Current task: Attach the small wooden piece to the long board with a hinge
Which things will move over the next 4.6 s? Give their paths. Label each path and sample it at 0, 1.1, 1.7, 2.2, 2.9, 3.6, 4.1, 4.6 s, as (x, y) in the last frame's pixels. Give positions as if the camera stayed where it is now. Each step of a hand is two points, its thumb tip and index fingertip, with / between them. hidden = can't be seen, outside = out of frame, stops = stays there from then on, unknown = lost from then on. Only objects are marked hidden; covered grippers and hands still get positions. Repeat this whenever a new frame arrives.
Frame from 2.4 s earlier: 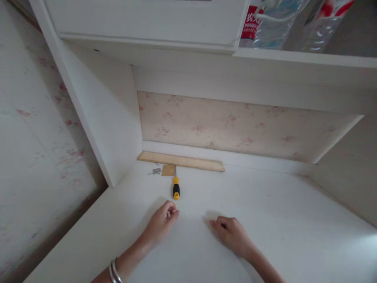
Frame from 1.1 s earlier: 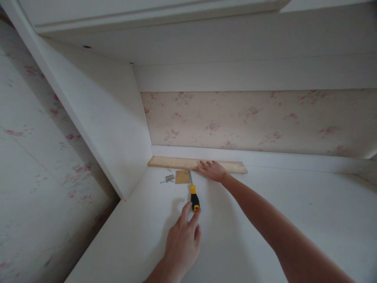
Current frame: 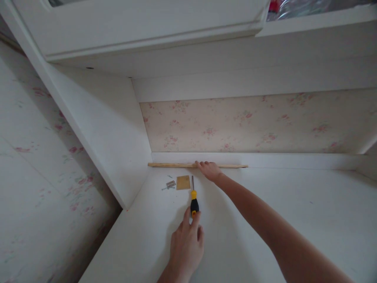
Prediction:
long wooden board: (197, 166) (278, 202) (265, 218) (264, 224) (263, 224) (248, 219) (238, 216) (238, 216)
yellow and black screwdriver: (194, 199) hidden (167, 197) (185, 201) (278, 231) outside outside outside
right hand: (203, 169)/(198, 164) (327, 225)/(294, 207) (306, 246)/(278, 228) (288, 254)/(272, 238) (293, 239)/(277, 229) outside outside outside

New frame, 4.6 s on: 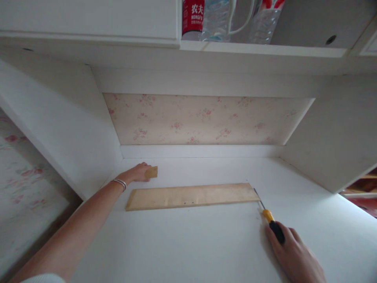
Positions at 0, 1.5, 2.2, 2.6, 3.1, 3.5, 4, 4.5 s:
small square wooden piece: (152, 172) (192, 233) (187, 236) stops
small metal hinge: (138, 175) (138, 175) (138, 175) (139, 174) (139, 174) (146, 173) (177, 202) (182, 206)
left hand: (149, 181)/(152, 170) (189, 256)/(191, 215) (136, 178)/(137, 181) (140, 174)/(136, 173) (140, 175)/(139, 176) (147, 171)/(147, 172) (174, 202)/(179, 202) (177, 207)/(180, 204)
right hand: (269, 229)/(272, 226) (268, 228)/(276, 221) (280, 228)/(289, 225) (280, 227)/(288, 226) (281, 228)/(288, 226) (254, 214)/(255, 212) (183, 205)/(182, 199) (187, 204)/(185, 202)

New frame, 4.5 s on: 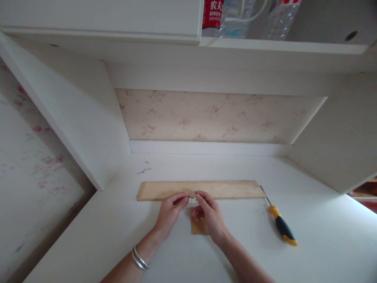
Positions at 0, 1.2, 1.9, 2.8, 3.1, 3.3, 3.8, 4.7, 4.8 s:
left hand: (188, 197)/(190, 195) (187, 197)/(187, 207) (186, 197)/(189, 204) (188, 200)/(189, 195) (189, 201)/(188, 194) (190, 202)/(190, 197) (189, 201)/(189, 198) (189, 199)/(186, 190) (188, 198)/(184, 188)
right hand: (198, 195)/(195, 194) (197, 196)/(195, 194) (199, 195)/(198, 193) (197, 202)/(199, 194) (197, 200)/(200, 192) (196, 202)/(199, 192) (196, 206)/(198, 196) (197, 200)/(196, 194) (197, 200)/(197, 192)

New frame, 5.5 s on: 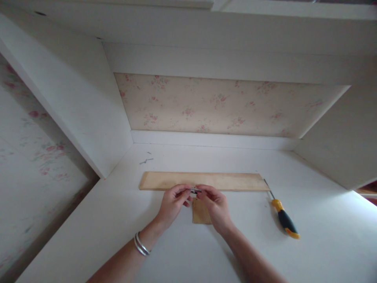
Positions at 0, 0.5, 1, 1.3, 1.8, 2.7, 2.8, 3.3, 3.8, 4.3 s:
left hand: (191, 191)/(192, 188) (191, 191)/(189, 184) (191, 190)/(190, 184) (190, 189)/(188, 184) (191, 191)/(190, 183) (188, 188)/(188, 182) (188, 188)/(187, 182) (188, 188)/(188, 182) (189, 190)/(191, 186) (191, 192)/(193, 188)

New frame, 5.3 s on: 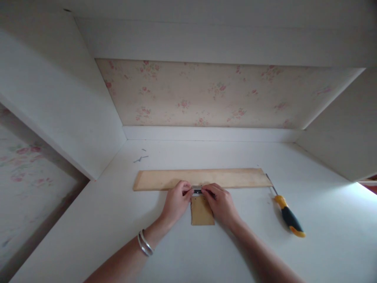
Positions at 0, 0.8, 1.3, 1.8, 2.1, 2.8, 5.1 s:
small metal screw: (140, 159) (140, 159) (140, 159) (140, 159) (140, 159) hidden (178, 191)
left hand: (193, 190)/(192, 188) (192, 190)/(193, 187) (194, 190)/(197, 186) (195, 190)/(197, 186) (184, 184)/(185, 185) (141, 159)/(137, 161) (183, 195)/(184, 196)
right hand: (205, 191)/(201, 191) (205, 190)/(199, 187) (206, 190)/(201, 187) (207, 191)/(202, 187) (217, 191)/(214, 186) (287, 207)/(296, 199) unknown

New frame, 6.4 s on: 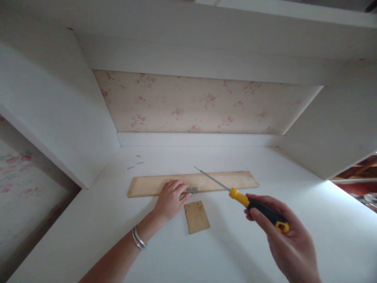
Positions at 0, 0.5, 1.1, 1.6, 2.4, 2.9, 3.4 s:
yellow and black screwdriver: (245, 201) (222, 175) (212, 170) (195, 168) stops
small metal screw: (197, 168) (193, 187) (193, 189) (190, 190) stops
right hand: (255, 211)/(257, 198) (228, 168)/(235, 161) (212, 161)/(217, 154) (196, 163)/(190, 155) (194, 165)/(196, 155) (190, 164)/(196, 155) (200, 168)/(189, 155)

